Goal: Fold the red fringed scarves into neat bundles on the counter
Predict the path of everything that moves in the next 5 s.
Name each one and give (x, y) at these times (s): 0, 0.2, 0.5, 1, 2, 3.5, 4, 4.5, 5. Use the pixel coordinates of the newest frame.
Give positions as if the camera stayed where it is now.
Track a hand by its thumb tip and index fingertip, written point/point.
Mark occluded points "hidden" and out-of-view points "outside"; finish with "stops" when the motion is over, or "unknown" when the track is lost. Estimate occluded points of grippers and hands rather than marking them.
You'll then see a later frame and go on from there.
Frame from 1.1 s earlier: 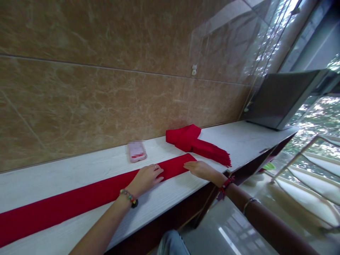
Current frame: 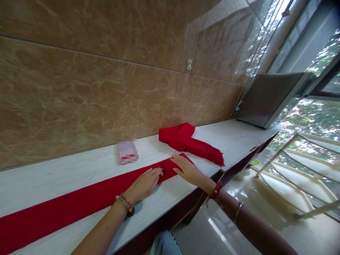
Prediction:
left hand: (159, 178)/(163, 176) (155, 177)/(155, 166) (155, 178)/(154, 167) (91, 220)/(93, 199) (49, 236)/(57, 232) outside unknown
right hand: (174, 169)/(170, 161) (169, 171)/(168, 159) (182, 164)/(181, 156) (152, 182)/(150, 170) (87, 220)/(81, 221) outside outside (113, 180)/(111, 175) (164, 169)/(160, 166)

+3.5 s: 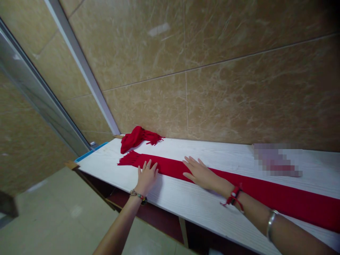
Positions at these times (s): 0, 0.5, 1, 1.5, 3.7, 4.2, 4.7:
red fringed scarf: (205, 173) (205, 173) (205, 173) (205, 173) hidden (231, 156) (219, 154)
left hand: (158, 169)/(158, 163) (143, 165)/(140, 159) (184, 170)/(187, 161) (227, 174)/(225, 169) unknown
right hand: (184, 174)/(183, 163) (170, 176)/(168, 166) (274, 177)/(262, 169) outside unknown

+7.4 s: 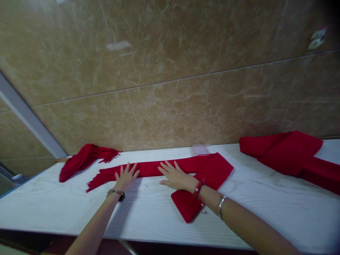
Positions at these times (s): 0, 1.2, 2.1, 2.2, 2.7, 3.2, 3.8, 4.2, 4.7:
red fringed scarf: (173, 166) (167, 166) (190, 179) (191, 179) (192, 180) stops
right hand: (161, 184)/(159, 169) (157, 180)/(157, 169) (202, 179)/(195, 173) (199, 178)/(193, 172) (203, 175)/(198, 177) (202, 168)/(199, 170) (199, 166)/(197, 167) (219, 171)/(217, 172) (212, 182)/(207, 179)

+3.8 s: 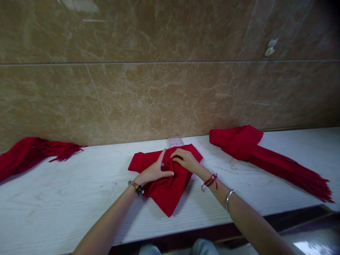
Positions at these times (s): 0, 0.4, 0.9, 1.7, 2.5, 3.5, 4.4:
red fringed scarf: (168, 174) (166, 174) (167, 172) (166, 170) (176, 177) (180, 175) (176, 163)
left hand: (173, 171)/(167, 150) (168, 167)/(161, 148) (167, 165)/(165, 152) (169, 164)/(170, 155) (164, 193)/(170, 166) (150, 159)/(147, 153) (151, 149)/(148, 143)
right hand: (172, 159)/(170, 160) (190, 163)/(188, 163) (183, 173)/(179, 170) (179, 167)/(176, 165) (200, 177)/(199, 180) (200, 156)/(201, 150) (190, 139)/(187, 139)

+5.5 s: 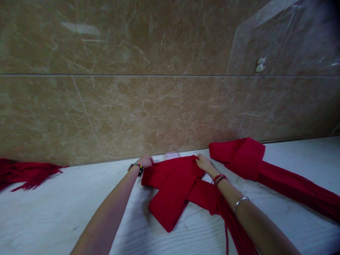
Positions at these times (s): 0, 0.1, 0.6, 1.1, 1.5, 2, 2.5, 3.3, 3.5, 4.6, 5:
red fringed scarf: (179, 186) (178, 185) (181, 186) (181, 189) (182, 191) (181, 191) (183, 186) (182, 195) (179, 194) (182, 196) (182, 196)
left hand: (154, 152)/(154, 152) (154, 154)/(154, 153) (173, 178)/(174, 171) (178, 173)/(177, 172) (181, 168)/(179, 171) (166, 190)/(169, 185) (189, 207)/(188, 206) (160, 190)/(165, 188) (153, 202)/(161, 201) (162, 192)/(164, 178) (165, 194)/(168, 185)
right hand: (197, 160)/(195, 159) (196, 160)/(195, 158) (197, 178)/(196, 171) (199, 188)/(193, 182) (194, 198)/(189, 189) (201, 165)/(204, 160) (196, 162)/(197, 163) (196, 158)/(196, 158) (196, 156)/(195, 155) (187, 230)/(184, 229) (195, 225)/(187, 218)

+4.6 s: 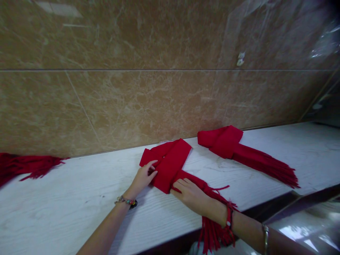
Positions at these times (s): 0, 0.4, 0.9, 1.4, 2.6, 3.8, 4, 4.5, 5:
left hand: (156, 171)/(158, 160) (158, 172)/(161, 165) (158, 174)/(161, 166) (144, 159)/(141, 155) (140, 153)/(139, 150) (149, 171)/(152, 169) (148, 173)/(151, 169) (150, 170)/(150, 169) (156, 176)/(161, 169)
right hand: (176, 194)/(174, 194) (182, 190)/(176, 187) (179, 199)/(172, 197) (184, 143)/(186, 140) (185, 146)/(184, 142) (201, 187)/(195, 190) (170, 188)/(168, 184) (166, 198)/(160, 195) (168, 208)/(154, 200)

